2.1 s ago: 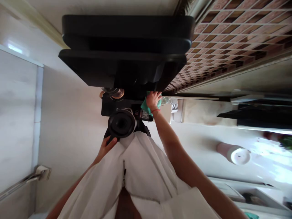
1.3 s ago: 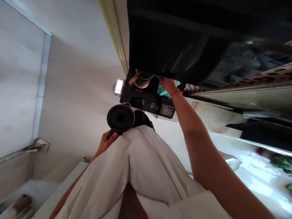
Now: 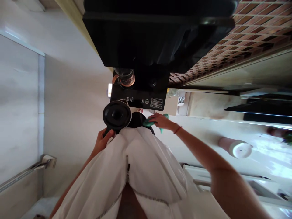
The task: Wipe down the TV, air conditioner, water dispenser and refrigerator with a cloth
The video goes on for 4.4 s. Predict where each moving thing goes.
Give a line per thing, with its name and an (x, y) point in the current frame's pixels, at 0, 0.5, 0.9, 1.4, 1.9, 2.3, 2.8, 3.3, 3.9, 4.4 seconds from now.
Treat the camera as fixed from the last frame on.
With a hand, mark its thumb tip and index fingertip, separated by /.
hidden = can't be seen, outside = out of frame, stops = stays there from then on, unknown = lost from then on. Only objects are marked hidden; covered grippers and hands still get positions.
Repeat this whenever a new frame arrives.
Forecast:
green cloth: (150, 122) (160, 95) (153, 90) (158, 109) (176, 123) (177, 119) (169, 107) (162, 96) outside (167, 63)
black electric kettle: (117, 115) (133, 108) (133, 106) (138, 102) (158, 80) (156, 78) stops
left hand: (114, 129)/(112, 136) (127, 122)/(120, 129) (130, 120)/(123, 128) (132, 116)/(125, 122) (151, 90)/(141, 96) (147, 80)/(141, 84) (115, 105)/(102, 98) (110, 102)/(107, 98) (111, 103)/(108, 99) (111, 105)/(107, 100)
right hand: (156, 116)/(148, 115) (164, 103)/(157, 97) (160, 95)/(152, 88) (163, 112)/(157, 115) (179, 123)/(172, 120) (178, 115)/(174, 109) unknown

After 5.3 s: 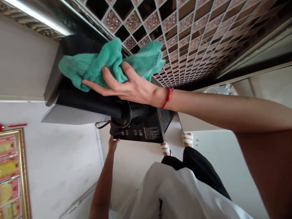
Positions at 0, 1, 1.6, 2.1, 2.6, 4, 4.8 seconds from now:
green cloth: (107, 64) (107, 77) (107, 100) (63, 100) (142, 115) hidden (156, 92)
right hand: (123, 96)/(85, 80) (117, 77)/(93, 75) (113, 100)/(86, 99) (108, 110)/(47, 97) (153, 120)/(137, 112) unknown

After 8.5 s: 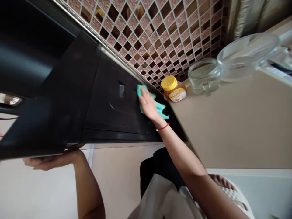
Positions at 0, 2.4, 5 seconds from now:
green cloth: (150, 102) (138, 91) (159, 127)
left hand: (35, 166)/(22, 152) (40, 163)/(21, 157) unknown
right hand: (137, 96)/(137, 87) (123, 86)/(122, 85) (157, 136)/(150, 123)

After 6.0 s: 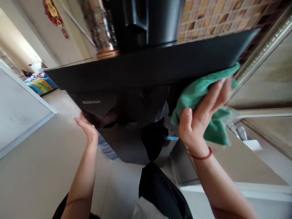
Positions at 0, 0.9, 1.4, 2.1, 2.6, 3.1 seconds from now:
green cloth: (203, 103) (85, 139) (191, 83) (112, 97) (126, 107) (168, 116)
left hand: (72, 115)/(88, 107) (81, 116)/(103, 110) (95, 120)/(110, 115) unknown
right hand: (203, 103)/(198, 85) (94, 131)/(90, 126) (170, 76)/(218, 24) (110, 111)/(92, 93) (103, 115)/(113, 91) (151, 122)/(161, 105)

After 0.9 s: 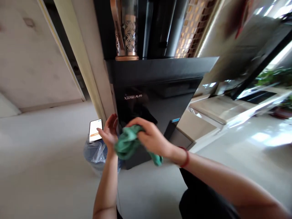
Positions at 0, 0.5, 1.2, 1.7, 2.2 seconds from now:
green cloth: (131, 142) (196, 79) (143, 95) (154, 102) (173, 106)
left hand: (97, 127)/(115, 115) (114, 127)/(118, 120) unknown
right hand: (140, 129)/(129, 127) (190, 75)/(201, 51) (141, 109)/(128, 93) (133, 115)/(139, 91) (163, 114)/(164, 99)

